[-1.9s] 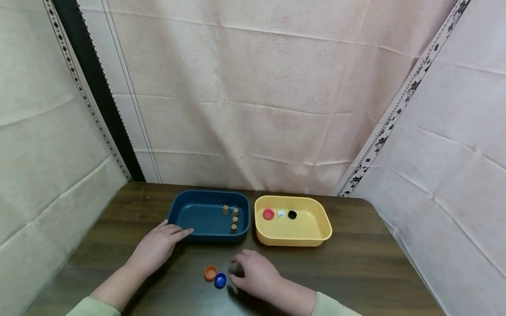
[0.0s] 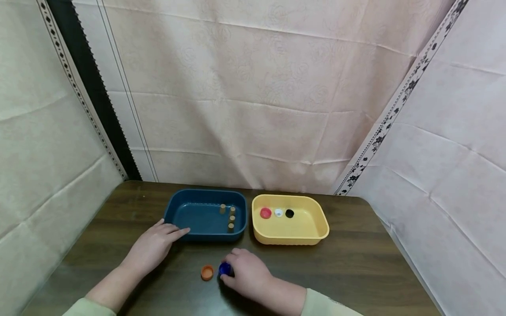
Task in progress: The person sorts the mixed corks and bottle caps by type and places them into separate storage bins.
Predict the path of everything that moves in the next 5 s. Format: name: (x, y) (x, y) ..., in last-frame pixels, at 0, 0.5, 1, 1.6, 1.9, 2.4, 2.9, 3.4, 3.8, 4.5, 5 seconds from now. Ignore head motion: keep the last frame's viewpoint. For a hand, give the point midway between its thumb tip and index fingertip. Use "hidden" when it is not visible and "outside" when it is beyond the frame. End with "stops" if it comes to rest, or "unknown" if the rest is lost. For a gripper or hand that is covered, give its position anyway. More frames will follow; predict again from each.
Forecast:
blue bottle cap: (225, 269) (237, 256) (251, 246) (274, 228) (285, 221) (298, 210) (299, 215) (299, 215) hidden hidden (300, 216)
right hand: (219, 272) (232, 260) (246, 248) (269, 230) (281, 222) (294, 212) (298, 218) (298, 217) (297, 210) (280, 224) (266, 246)

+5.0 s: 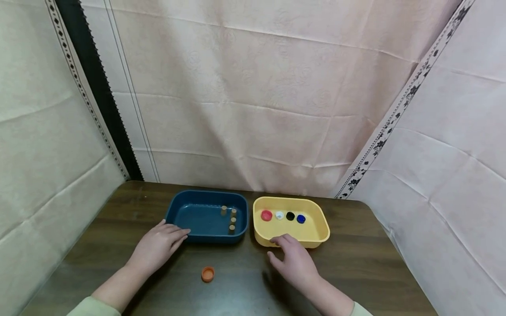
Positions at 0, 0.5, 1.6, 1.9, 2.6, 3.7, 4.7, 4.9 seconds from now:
orange bottle cap: (207, 275) (207, 275) (208, 273) (209, 273) (212, 266) (243, 236) (265, 222) (266, 221)
right hand: (267, 248) (250, 253) (204, 272) (202, 277) (205, 270) (235, 238) (258, 223) (260, 222)

